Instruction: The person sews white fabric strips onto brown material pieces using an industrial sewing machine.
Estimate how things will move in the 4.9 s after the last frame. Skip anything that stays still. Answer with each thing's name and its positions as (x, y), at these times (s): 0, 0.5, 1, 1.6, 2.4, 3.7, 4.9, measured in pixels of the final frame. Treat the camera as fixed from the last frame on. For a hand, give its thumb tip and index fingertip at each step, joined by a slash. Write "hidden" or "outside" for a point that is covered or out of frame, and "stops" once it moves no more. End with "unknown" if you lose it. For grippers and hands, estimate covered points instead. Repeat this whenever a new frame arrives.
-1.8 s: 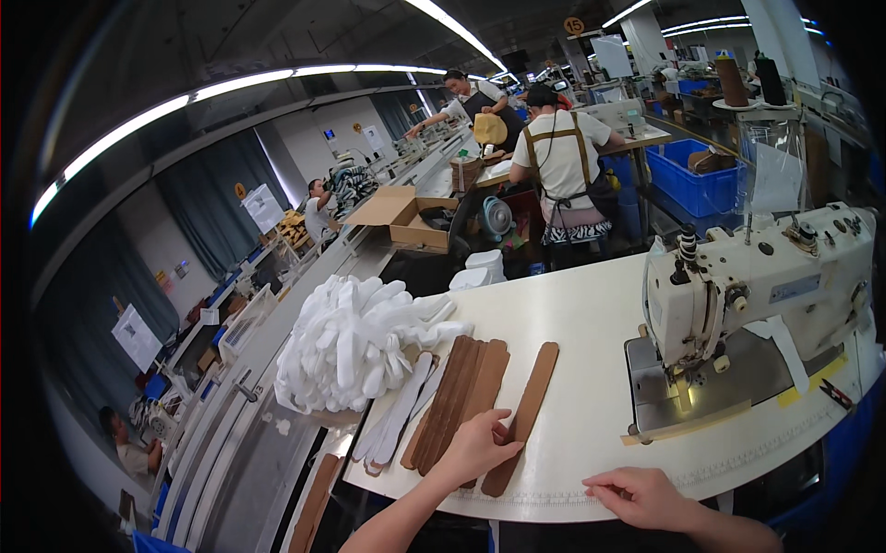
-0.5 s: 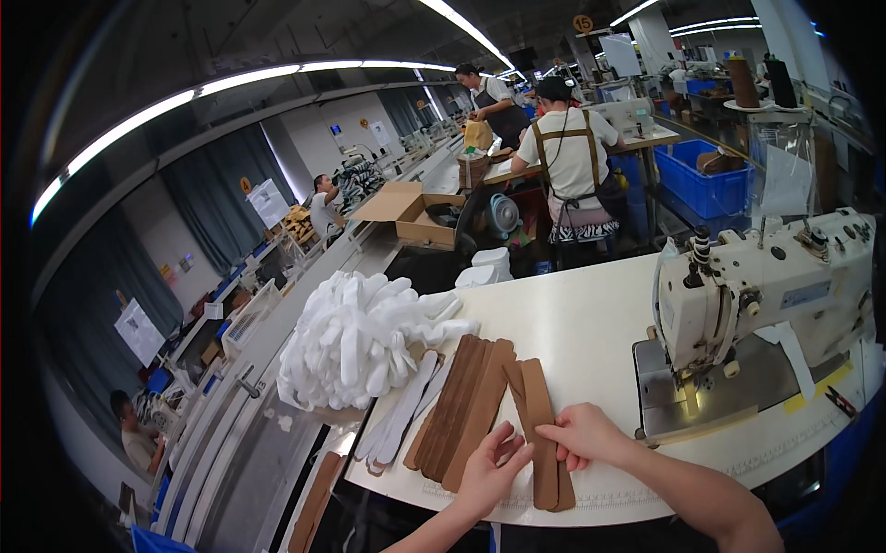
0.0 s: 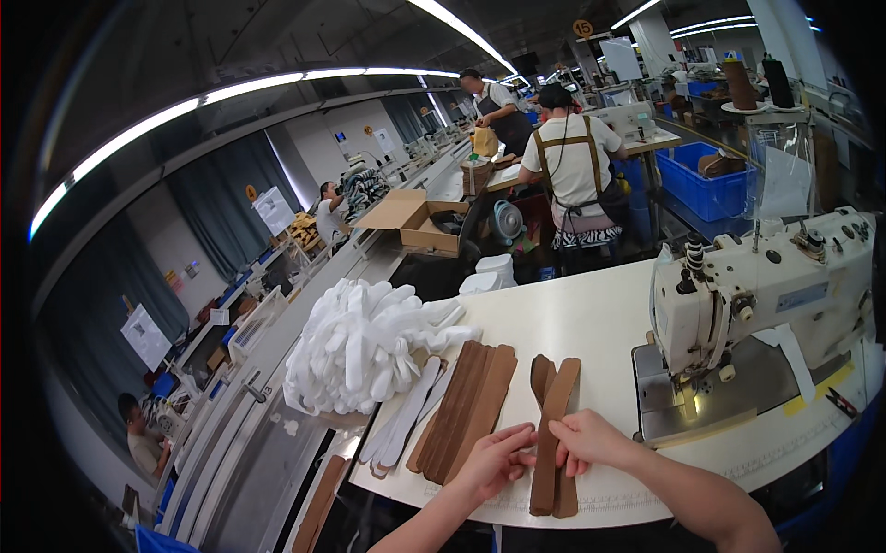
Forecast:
brown rounded strip: hidden hidden hidden hidden (558, 403) (552, 398) (612, 399)
small bunch of brown strips: (552, 435) (547, 436) (551, 434) (557, 395) (548, 424) (572, 425) (563, 401)
left hand: (524, 431)/(530, 425) (516, 433)/(516, 424) (513, 432)/(518, 425) (515, 426)/(517, 420) (536, 415)/(536, 417) (548, 398)/(545, 406) (557, 430)/(547, 397)
right hand: (551, 426)/(558, 450) (552, 424)/(557, 448) (554, 419)/(557, 436) (558, 416)/(573, 380) (550, 422)/(559, 400) (574, 402)/(567, 393) (609, 412)/(608, 391)

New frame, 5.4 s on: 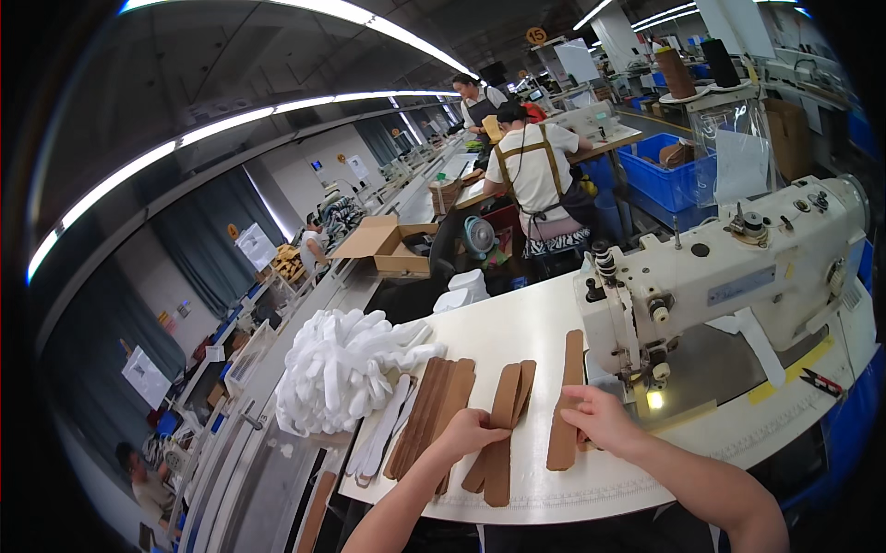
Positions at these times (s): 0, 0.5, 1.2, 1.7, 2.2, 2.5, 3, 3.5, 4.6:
brown rounded strip: (569, 401) (567, 402) (554, 439) (611, 452) (608, 464) (606, 464) (618, 463) (599, 467) (589, 464)
brown rounded strip: hidden hidden hidden hidden (598, 458) (600, 457) (562, 457) (536, 460) (467, 430)
small bunch of brown strips: (501, 430) (465, 421) (446, 423) stops
left hand: (507, 433)/(496, 424) (472, 416)/(462, 402) (496, 424)/(497, 409) (573, 456)/(575, 433) (585, 471)/(584, 455) (579, 460)/(587, 451) (605, 468)/(615, 428) (539, 472)/(546, 450) (478, 428)/(493, 416)
right hand: (564, 412)/(563, 393) (563, 415)/(563, 393) (564, 456)/(558, 416) (637, 456)/(628, 438) (637, 464)/(634, 444) (631, 460)/(633, 449) (633, 451)/(636, 449) (636, 463)/(634, 455) (636, 460)/(635, 453)

